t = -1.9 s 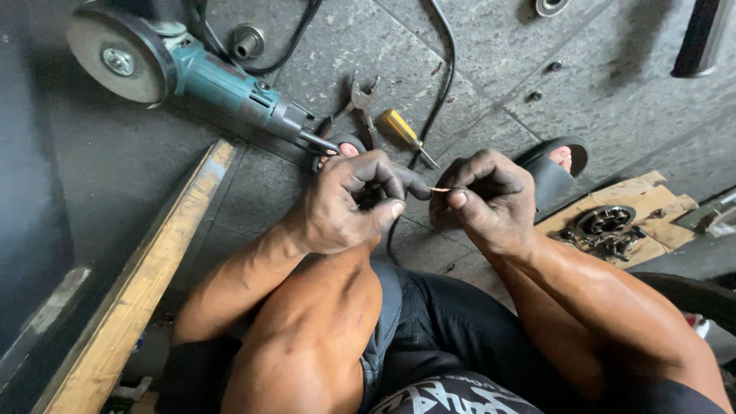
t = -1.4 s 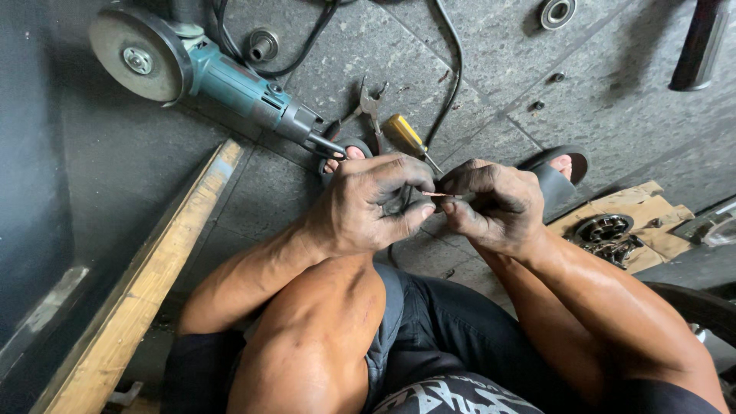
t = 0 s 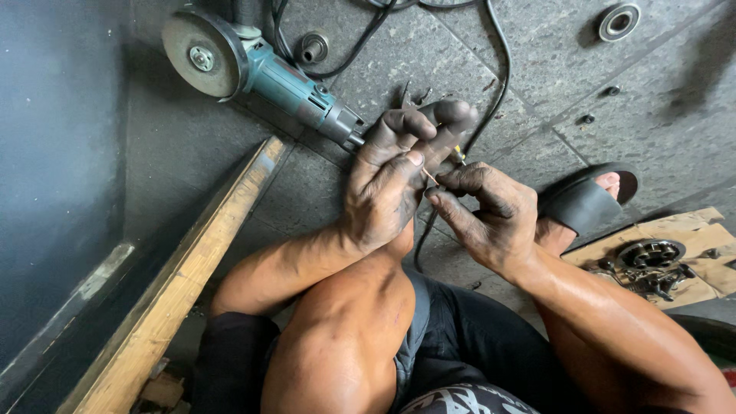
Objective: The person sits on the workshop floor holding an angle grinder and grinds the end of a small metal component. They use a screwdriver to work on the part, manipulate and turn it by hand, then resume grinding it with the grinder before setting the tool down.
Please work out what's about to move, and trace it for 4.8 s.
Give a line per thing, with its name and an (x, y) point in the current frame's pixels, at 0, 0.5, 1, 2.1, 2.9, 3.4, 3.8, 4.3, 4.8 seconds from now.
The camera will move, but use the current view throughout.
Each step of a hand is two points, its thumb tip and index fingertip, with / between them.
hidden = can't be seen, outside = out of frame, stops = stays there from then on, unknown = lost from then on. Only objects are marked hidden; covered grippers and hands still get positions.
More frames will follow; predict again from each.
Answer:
carbon brush with copper spring: (430, 177) (433, 174) (440, 171) (446, 190) (446, 201) stops
left hand: (421, 158)/(428, 139) (424, 183)/(418, 107) (430, 178)/(435, 168) (438, 200)/(432, 170) (442, 206)/(437, 185) (442, 206)/(435, 194) (441, 208)/(434, 196) (435, 208)/(428, 199) (442, 212)/(435, 197)
right hand: (434, 196)/(445, 183) (434, 193)/(449, 174) (445, 185)/(459, 167) (457, 195)/(470, 185) (456, 208)/(460, 194) (452, 213)/(460, 197) (453, 212)/(461, 198) (459, 215)/(459, 203) (461, 213)/(467, 201)

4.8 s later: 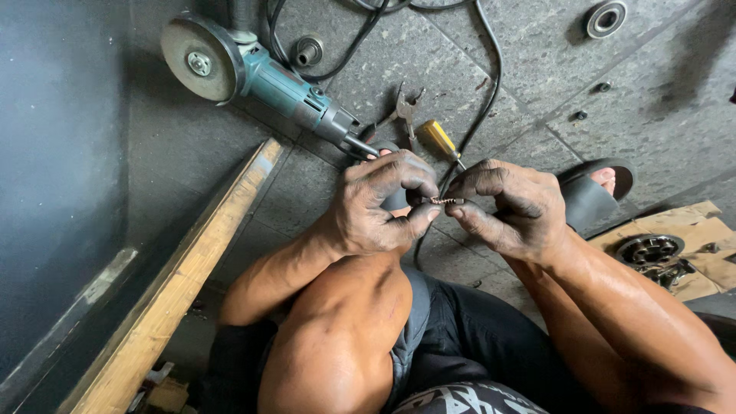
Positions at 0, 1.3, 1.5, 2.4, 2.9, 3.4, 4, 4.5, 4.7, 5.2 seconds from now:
teal angle grinder: (265, 80) (265, 80) (265, 80) (264, 91) (288, 115) (311, 118) (318, 116) stops
carbon brush with copper spring: (443, 201) (425, 172) (422, 160) (405, 154) (355, 185) hidden hidden hidden hidden hidden
left hand: (435, 208)/(428, 193) (423, 162)/(425, 162) (409, 159)/(413, 157) (266, 74)/(252, 78) (305, 131)/(316, 113) (325, 132)/(319, 118) (324, 134)/(303, 112) (322, 132)/(317, 109) stops
right hand: (455, 209)/(460, 197) (428, 185)/(437, 165) (425, 169)/(428, 160) (420, 163)/(420, 151) (378, 198)/(375, 176) (372, 204)/(366, 178) (388, 209)/(365, 179) (377, 207)/(357, 180) (372, 207)/(356, 178) (364, 202)/(361, 182)

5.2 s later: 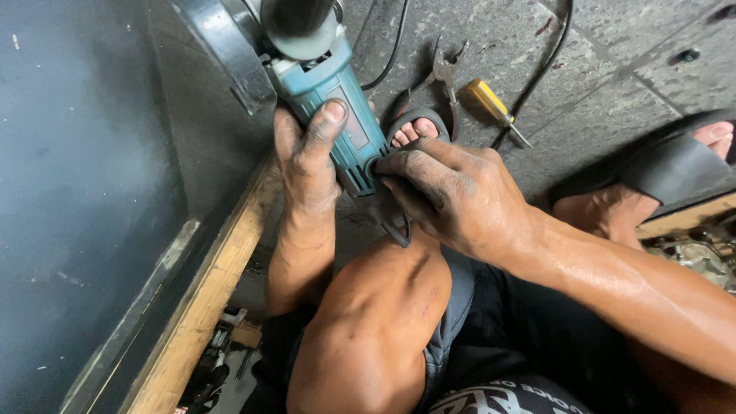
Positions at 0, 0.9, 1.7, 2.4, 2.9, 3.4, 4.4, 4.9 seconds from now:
teal angle grinder: (321, 92) (320, 91) (317, 87) (339, 83) (353, 77) (350, 79) (348, 80) (340, 64)
carbon brush with copper spring: hidden hidden (367, 165) (374, 164) (382, 162) (382, 161) (379, 159) (379, 148)
small black brush cap: (689, 55) (689, 55) (689, 55) (725, 49) (730, 48) hidden hidden hidden
left hand: (335, 108)/(333, 74) (341, 109)/(342, 84) (320, 113)/(307, 73) (334, 110)/(327, 79) (345, 110)/(340, 80) (345, 108)/(339, 87) (339, 97)/(343, 77) (334, 86)/(343, 64)
right hand: (390, 188)/(384, 166) (392, 165)/(395, 165) (638, 96)/(658, 81) (716, 49)/(704, 55) (725, 40)/(712, 56) (727, 37)/outside outside outside

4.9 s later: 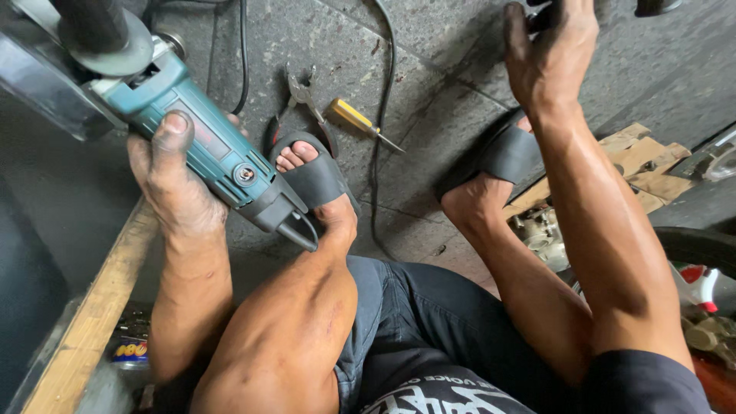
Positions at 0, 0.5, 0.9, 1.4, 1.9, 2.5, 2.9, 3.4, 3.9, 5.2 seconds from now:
teal angle grinder: (158, 99) (161, 104) (171, 102) (171, 107) (175, 105) (176, 107) (177, 108) (177, 109) (173, 104) (198, 119)
carbon brush with copper spring: (246, 175) (246, 177) (249, 176) (249, 179) (252, 178) (255, 180) (256, 179) (255, 179) (254, 176) (284, 157)
small black brush cap: hidden (514, 53) (514, 53) (514, 53) (514, 53) (509, 56) (510, 60) (513, 55) (479, 75) (312, 148)
left hand: (173, 121)/(191, 99) (176, 131)/(197, 113) (185, 132)/(196, 108) (184, 136)/(197, 111) (190, 135)/(200, 111) (192, 135)/(204, 111) (192, 135)/(208, 113) (190, 134)/(204, 112) (184, 123)/(203, 106) (209, 130)/(197, 99)
right hand: (523, 13)/outside (560, 28)/(568, 16) (499, 82)/(505, 66) (521, 65)/(528, 63) (516, 54)/(525, 55) (510, 64)/(517, 53) (506, 63)/(518, 58) (512, 60)/(525, 46) (488, 72)/(497, 59) (322, 158)/(313, 136)

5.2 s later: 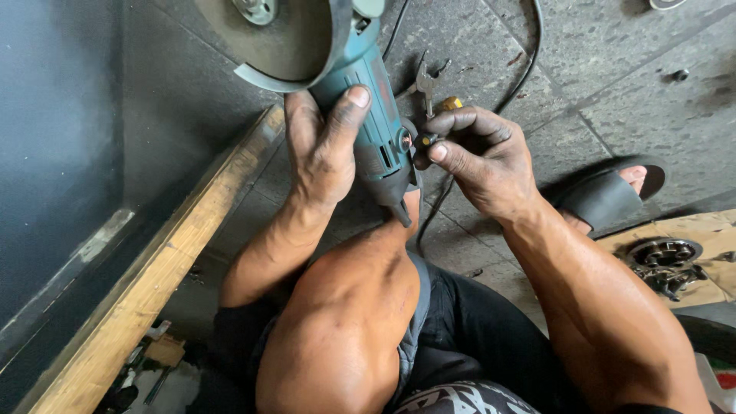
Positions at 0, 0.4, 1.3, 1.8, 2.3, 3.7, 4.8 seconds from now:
teal angle grinder: (345, 83) (351, 83) (348, 85) (348, 88) (357, 104) (362, 122) (327, 78)
carbon brush with copper spring: (407, 140) (408, 145) hidden hidden hidden hidden (388, 149)
small black brush cap: (428, 140) (418, 144) (407, 148) (402, 152) (401, 166) hidden hidden
left hand: (358, 96)/(346, 65) (375, 107)/(351, 70) (379, 109)/(337, 70) (379, 109)/(352, 75) (386, 131)/(384, 113) (388, 171)/(373, 142) (333, 118)/(305, 67)
right hand: (436, 152)/(433, 129) (420, 157)/(419, 137) (413, 159)/(405, 138) (410, 161)/(413, 146) (410, 178)/(414, 164) (419, 183)/(423, 168) (461, 129)/(467, 132)

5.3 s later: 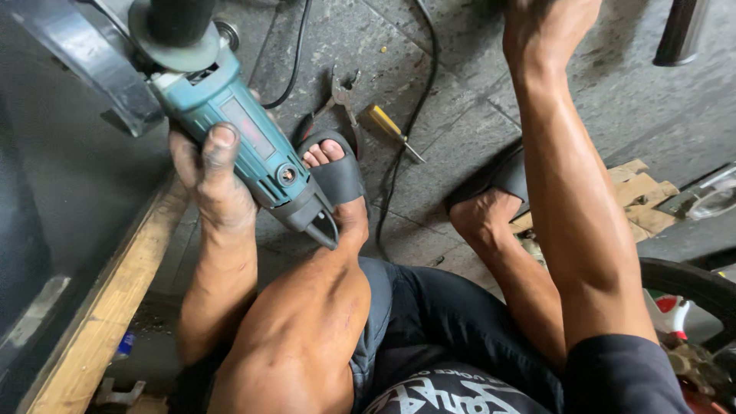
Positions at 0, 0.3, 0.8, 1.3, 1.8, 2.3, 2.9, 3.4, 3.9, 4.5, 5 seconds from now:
teal angle grinder: (210, 99) (210, 101) (225, 107) (224, 104) (235, 107) (236, 105) (238, 102) (236, 99) (236, 104) (238, 109) (237, 115)
carbon brush with copper spring: (287, 175) (289, 175) (296, 178) (297, 177) (303, 175) (304, 174) (305, 172) (300, 165) (305, 155) hidden hidden
small black brush cap: hidden hidden hidden hidden (398, 37) (398, 37) hidden hidden (317, 151) (301, 159) (301, 163)
left hand: (222, 134)/(215, 89) (224, 134)/(226, 96) (232, 134)/(228, 95) (233, 139)/(233, 98) (242, 136)/(235, 101) (244, 135)/(235, 102) (246, 131)/(233, 94) (245, 126)/(247, 91) (265, 121)/(225, 85) (273, 124)/(216, 90) (270, 127)/(214, 91)

